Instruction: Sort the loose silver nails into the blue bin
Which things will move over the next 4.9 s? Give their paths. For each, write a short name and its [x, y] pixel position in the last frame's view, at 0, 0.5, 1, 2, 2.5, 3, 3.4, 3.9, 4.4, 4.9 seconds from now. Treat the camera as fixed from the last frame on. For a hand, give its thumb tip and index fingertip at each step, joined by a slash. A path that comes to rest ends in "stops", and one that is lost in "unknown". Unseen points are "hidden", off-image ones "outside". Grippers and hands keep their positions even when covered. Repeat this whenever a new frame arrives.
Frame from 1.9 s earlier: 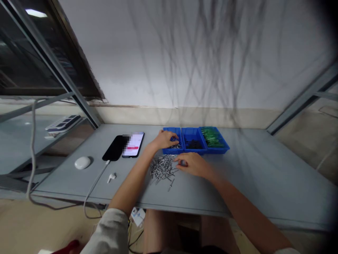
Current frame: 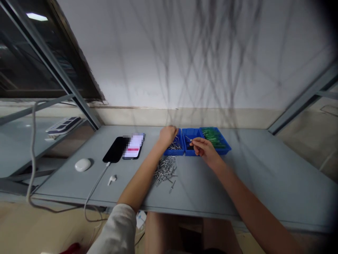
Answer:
silver nail: [188, 138] [182, 144] hidden hidden hidden hidden hidden hidden hidden hidden
silver nail: hidden hidden hidden hidden hidden [177, 163] [179, 153] [184, 142] [180, 148] hidden
left hand: [178, 129]/[175, 133] [179, 130]/[176, 132] [178, 135]/[177, 134] [178, 149]/[177, 143] [179, 146]/[177, 140] [179, 145]/[177, 140] [180, 144]/[176, 139] [181, 144]/[175, 140] [178, 138]/[175, 139] [177, 138]/[175, 139]
right hand: [191, 141]/[192, 142] [186, 145]/[187, 145] [183, 149]/[182, 147] [180, 170]/[175, 170] [181, 168]/[179, 169] [179, 164]/[179, 164] [182, 153]/[184, 153] [189, 143]/[190, 144] [183, 149]/[184, 148] [178, 166]/[174, 165]

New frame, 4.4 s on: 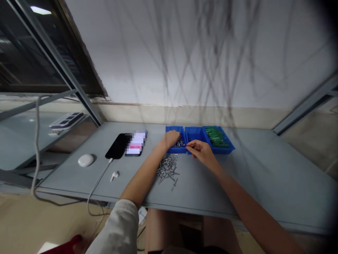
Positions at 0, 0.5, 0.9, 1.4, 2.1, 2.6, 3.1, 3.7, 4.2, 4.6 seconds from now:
silver nail: hidden hidden hidden [176, 164] [182, 144] [184, 143] [182, 147] hidden hidden hidden
right hand: [186, 147]/[187, 146] [180, 164]/[176, 163] [180, 167]/[178, 168] [180, 166]/[179, 166] [189, 145]/[188, 144] [189, 144]/[188, 143] [186, 147]/[184, 143] [179, 168]/[176, 168] [178, 169]/[175, 169] [178, 169]/[176, 171]

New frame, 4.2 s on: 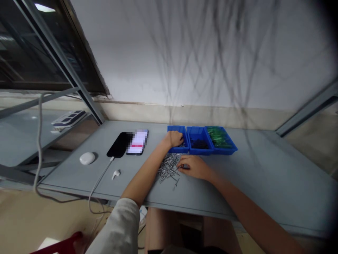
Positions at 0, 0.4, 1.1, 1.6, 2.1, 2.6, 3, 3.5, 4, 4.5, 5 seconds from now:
silver nail: hidden hidden hidden [178, 165] [180, 162] [185, 145] [184, 144] hidden hidden hidden hidden
silver nail: [175, 185] [175, 185] [175, 185] [175, 185] [175, 185] [175, 185] [175, 185] [175, 185] [175, 185] [176, 184] [178, 175]
left hand: [183, 139]/[179, 139] [183, 138]/[179, 139] [182, 138]/[180, 139] [184, 137]/[181, 137] [184, 134]/[181, 134] [184, 134]/[181, 135] [184, 134]/[181, 135] [183, 141]/[184, 137] [180, 147]/[183, 142] [179, 145]/[181, 140] [180, 144]/[182, 139]
right hand: [180, 168]/[176, 169] [180, 169]/[177, 170] [181, 161]/[181, 162] [183, 167]/[180, 166] [184, 162]/[182, 162] [190, 145]/[188, 144] [189, 147]/[187, 143] [184, 157]/[181, 155] [182, 184]/[179, 180] [181, 182]/[179, 182] [182, 176]/[180, 177]

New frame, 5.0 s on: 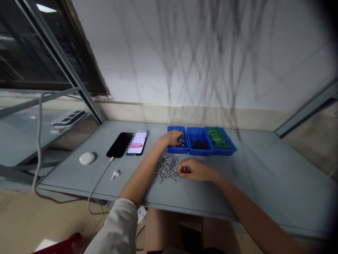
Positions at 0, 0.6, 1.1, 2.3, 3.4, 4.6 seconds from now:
silver nail: [177, 176] [181, 152] [184, 147] hidden hidden hidden
left hand: [179, 144]/[182, 139] [178, 138]/[183, 130] [184, 139]/[180, 135] [182, 141]/[179, 135] [182, 137]/[179, 137] [178, 135]/[178, 136]
right hand: [181, 176]/[179, 178] [187, 151]/[187, 152] [190, 147]/[189, 148] [183, 153]/[182, 152] [178, 163]/[176, 163] [193, 143]/[193, 143]

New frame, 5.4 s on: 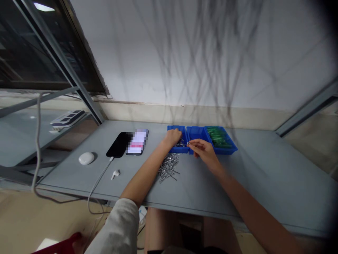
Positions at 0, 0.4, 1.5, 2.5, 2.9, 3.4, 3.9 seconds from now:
silver nail: hidden hidden [178, 163] [182, 149] [186, 143] [182, 147] hidden
right hand: [189, 145]/[189, 143] [182, 157]/[180, 156] [183, 164]/[181, 166] [186, 149]/[188, 150] [190, 144]/[191, 145] [185, 150]/[185, 148] [180, 159]/[177, 156]

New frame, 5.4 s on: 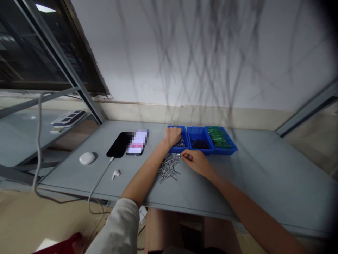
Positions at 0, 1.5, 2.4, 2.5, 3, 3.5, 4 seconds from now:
silver nail: [179, 157] [186, 143] hidden hidden hidden hidden hidden
right hand: [183, 157]/[181, 157] [192, 143]/[191, 143] [183, 154]/[180, 153] [181, 158]/[179, 157] [180, 160]/[177, 157] [181, 160]/[179, 160] [182, 159]/[180, 160]

